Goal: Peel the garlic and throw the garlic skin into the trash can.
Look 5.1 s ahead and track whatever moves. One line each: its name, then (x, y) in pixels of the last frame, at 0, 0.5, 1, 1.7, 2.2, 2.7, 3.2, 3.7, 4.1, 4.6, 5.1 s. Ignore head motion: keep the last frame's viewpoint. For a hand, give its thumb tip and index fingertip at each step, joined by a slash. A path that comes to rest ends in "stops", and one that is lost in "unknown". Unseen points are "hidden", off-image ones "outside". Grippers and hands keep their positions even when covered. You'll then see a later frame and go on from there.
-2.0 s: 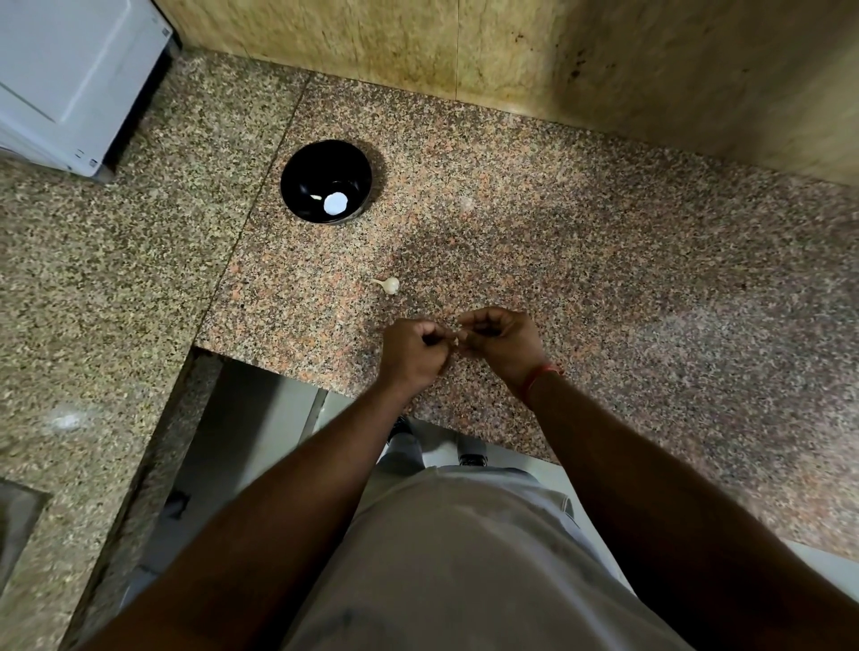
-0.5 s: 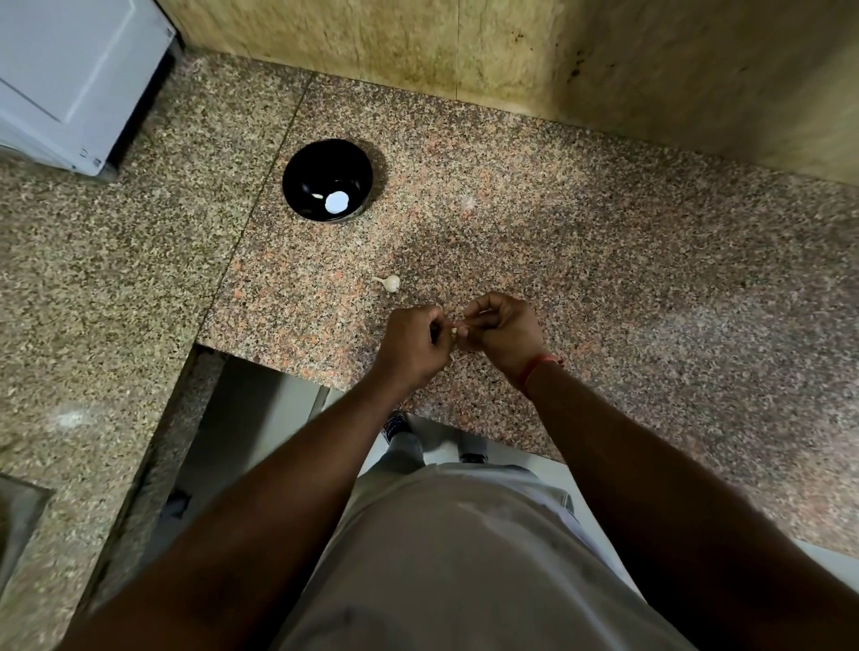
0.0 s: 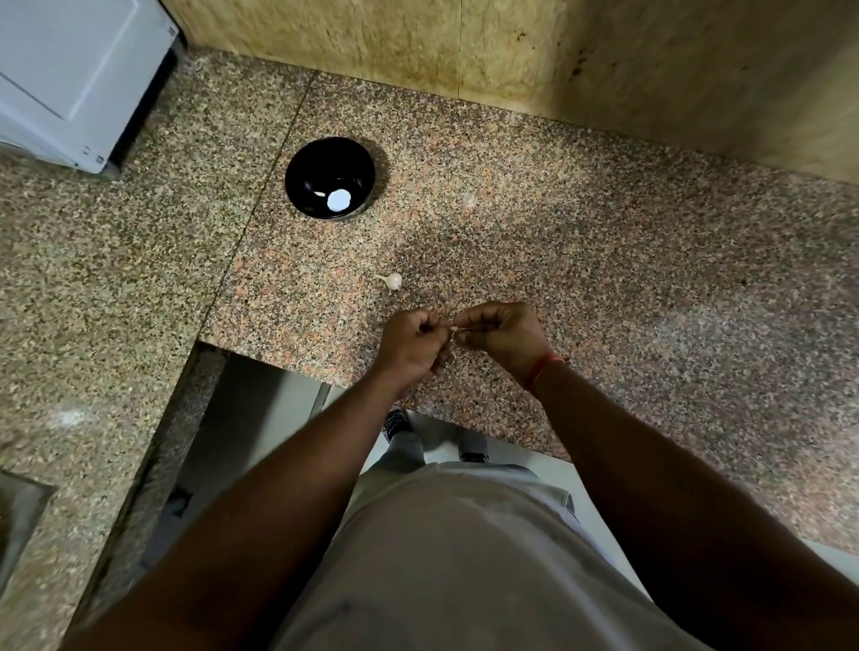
small garlic clove: (455, 329) (464, 322) (464, 325) (465, 325) (467, 321) (470, 316) (469, 317) (467, 317) stops
left hand: (443, 333)/(444, 340) (435, 339)/(436, 349) (448, 334)/(449, 334) (453, 335)/(453, 338) (457, 327)/(456, 334) (449, 318)/(449, 324) (457, 324)/(463, 322) (454, 323)/(458, 329) stops
right hand: (459, 341)/(459, 327) (466, 332)/(465, 319) (471, 333)/(464, 324) (469, 335)/(462, 324) (468, 332)/(460, 318) (477, 324)/(474, 316) (475, 321)/(475, 319) (473, 320)/(470, 319) stops

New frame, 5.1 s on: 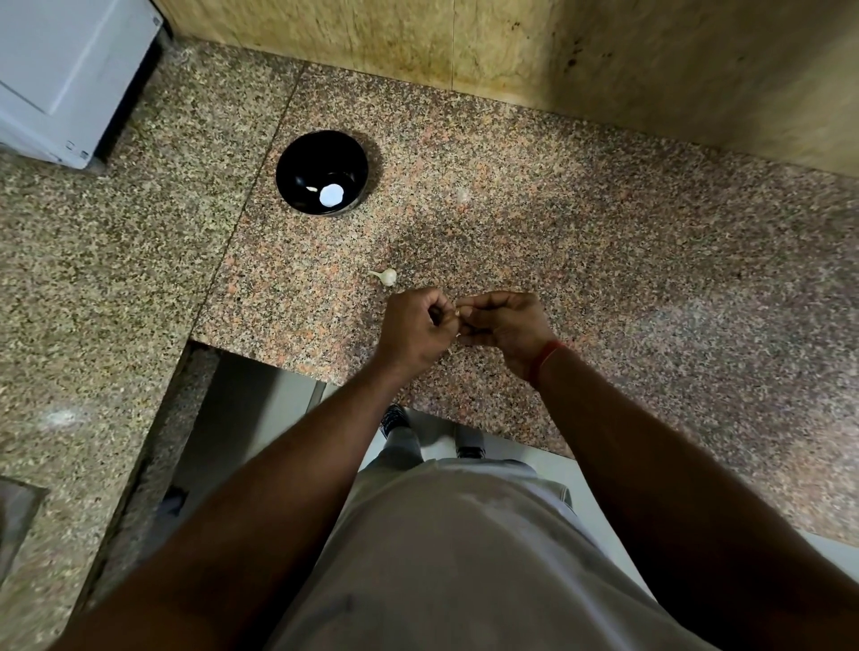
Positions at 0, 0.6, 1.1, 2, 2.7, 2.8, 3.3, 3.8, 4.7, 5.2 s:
small garlic clove: (458, 311) (457, 311) (460, 311) (472, 314) (471, 306) (471, 305) (471, 305) (475, 298) (479, 314) (479, 315)
left hand: (448, 318)/(449, 324) (448, 321)/(450, 326) (442, 314)/(445, 322) (460, 319)/(459, 316) (462, 309)/(462, 315) (462, 307)/(461, 315) (463, 308)/(461, 314) (460, 305)/(458, 313) (453, 329)/(463, 332) (468, 315)/(469, 316)
right hand: (465, 315)/(460, 311) (462, 324)/(461, 318) (472, 318)/(469, 313) (482, 314)/(482, 311) (477, 316)/(476, 307) (478, 315)/(477, 307) (475, 315)/(474, 306) (478, 307)/(477, 293) (491, 318)/(478, 309) (481, 324)/(483, 314)

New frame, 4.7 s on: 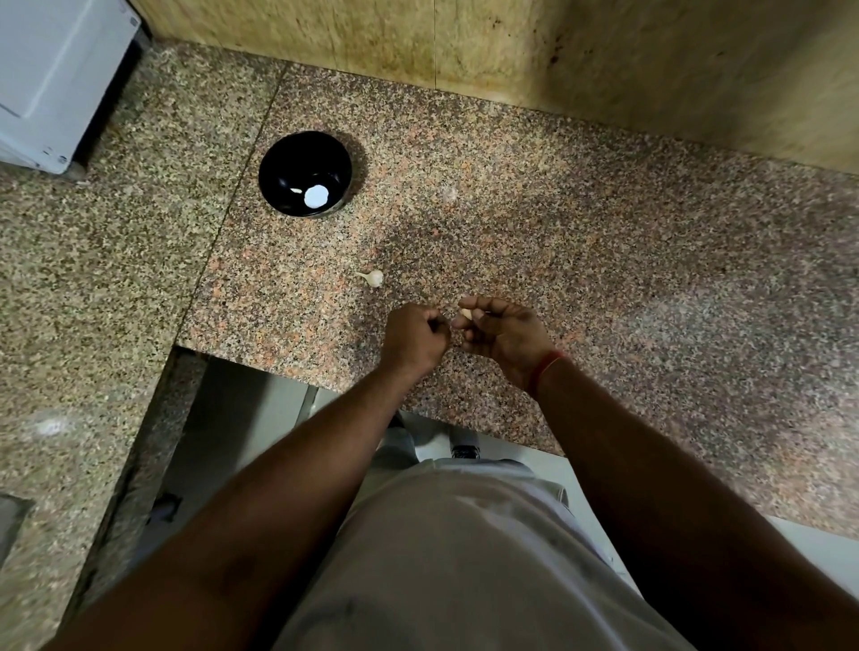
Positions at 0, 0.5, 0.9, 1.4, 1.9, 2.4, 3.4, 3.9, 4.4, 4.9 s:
small garlic clove: (466, 314) (465, 315) (457, 317) (487, 285) (482, 280) stops
garlic skin scraps: (443, 335) (443, 335) (443, 335) (443, 335) (443, 335) (450, 340) (466, 352) (454, 351) (475, 333) (438, 323)
left hand: (440, 330)/(450, 332) (454, 315)/(455, 316) (443, 310)/(445, 322) (420, 341)/(423, 340) (417, 344)/(415, 357) (406, 363)/(412, 359) (426, 365)/(427, 362) (412, 366)/(415, 362) (398, 346)/(399, 350) (396, 323)/(401, 307)
right hand: (477, 317)/(464, 309) (467, 324)/(469, 314) (463, 325)/(461, 318) (496, 291)/(492, 284) (461, 323)/(443, 314) (452, 337)/(446, 346) (477, 355)/(467, 355) (467, 351)/(457, 350) (480, 334)/(479, 342) (446, 331)/(445, 339)

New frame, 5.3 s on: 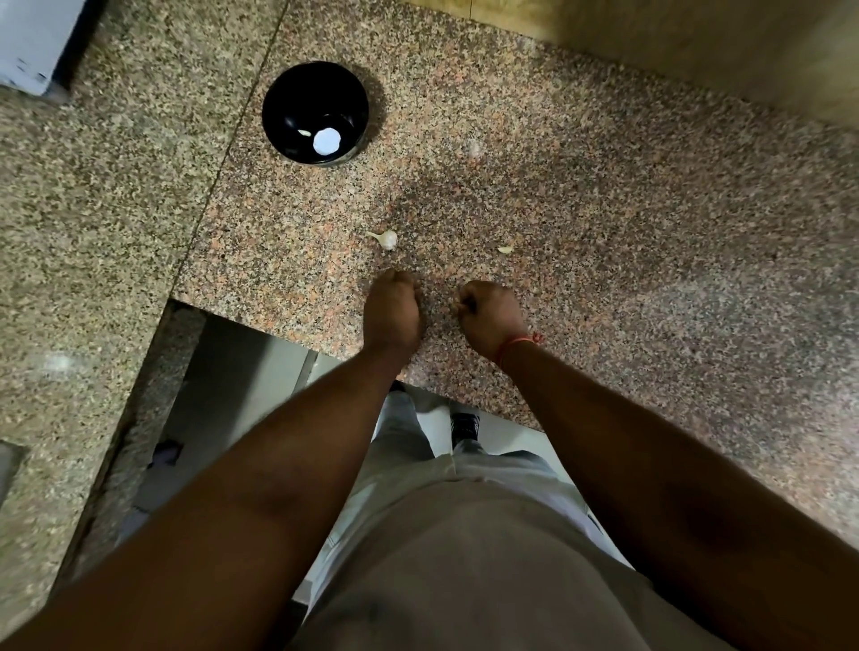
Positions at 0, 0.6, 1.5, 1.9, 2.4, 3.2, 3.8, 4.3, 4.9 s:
garlic skin scraps: (456, 305) (474, 333) (194, 561) outside (230, 622) hidden hidden hidden hidden
left hand: (405, 294)/(407, 295) (406, 343)/(410, 352) (194, 587)/(191, 582) outside (234, 625)/(232, 622) (253, 584)/(258, 580) (243, 591)/(255, 568) (234, 609)/(249, 577) (238, 594)/(248, 576)
right hand: (464, 305)/(463, 316) (480, 326)/(478, 335) (210, 556)/(205, 559) outside (233, 612)/(232, 608) (242, 564)/(242, 564) (247, 563)/(242, 575) (249, 579)/(242, 581) (252, 566)/(247, 573)

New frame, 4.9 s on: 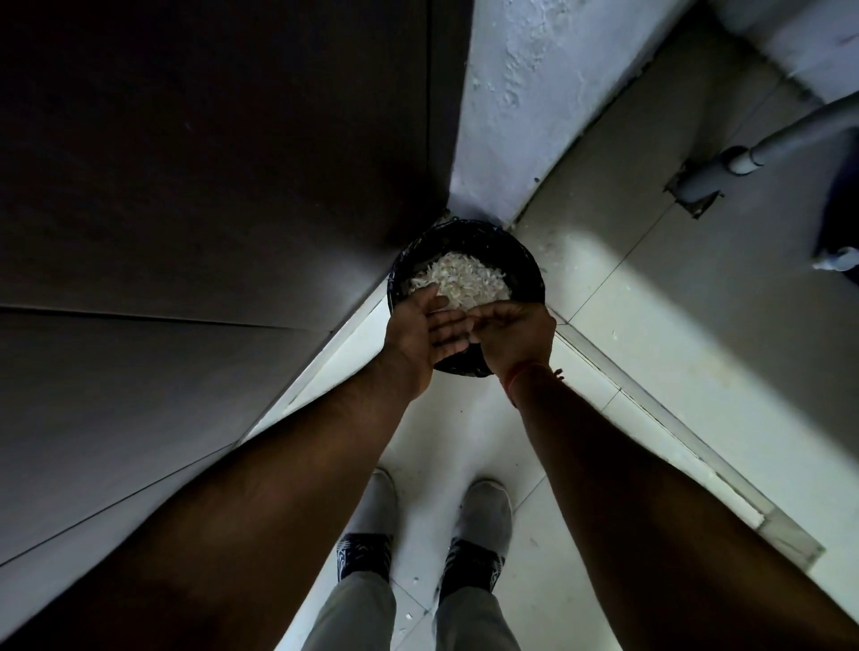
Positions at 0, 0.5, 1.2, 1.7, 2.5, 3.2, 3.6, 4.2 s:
left hand: (440, 290)/(456, 305) (432, 267)/(461, 295) unknown

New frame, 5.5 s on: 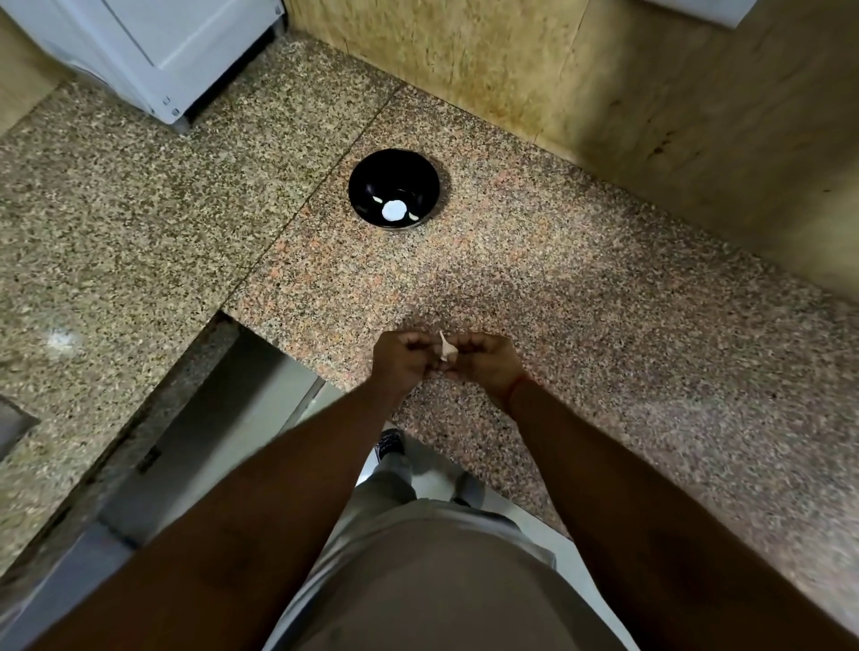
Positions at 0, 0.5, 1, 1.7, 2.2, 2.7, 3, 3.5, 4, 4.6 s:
left hand: (437, 355)/(434, 351) (437, 355)/(440, 347) (435, 353)/(435, 345) (438, 351)/(440, 343) (435, 351)/(435, 344) (439, 349)/(434, 352) (440, 347)/(435, 352) (444, 354)/(442, 358) (448, 354)/(440, 361) (455, 351)/(442, 360)
right hand: (447, 362)/(446, 349) (448, 359)/(447, 347) (453, 354)/(448, 347) (454, 350)/(454, 341) (454, 346)/(449, 336) (448, 350)/(446, 340) (449, 351)/(447, 342) (453, 351)/(454, 347) stops

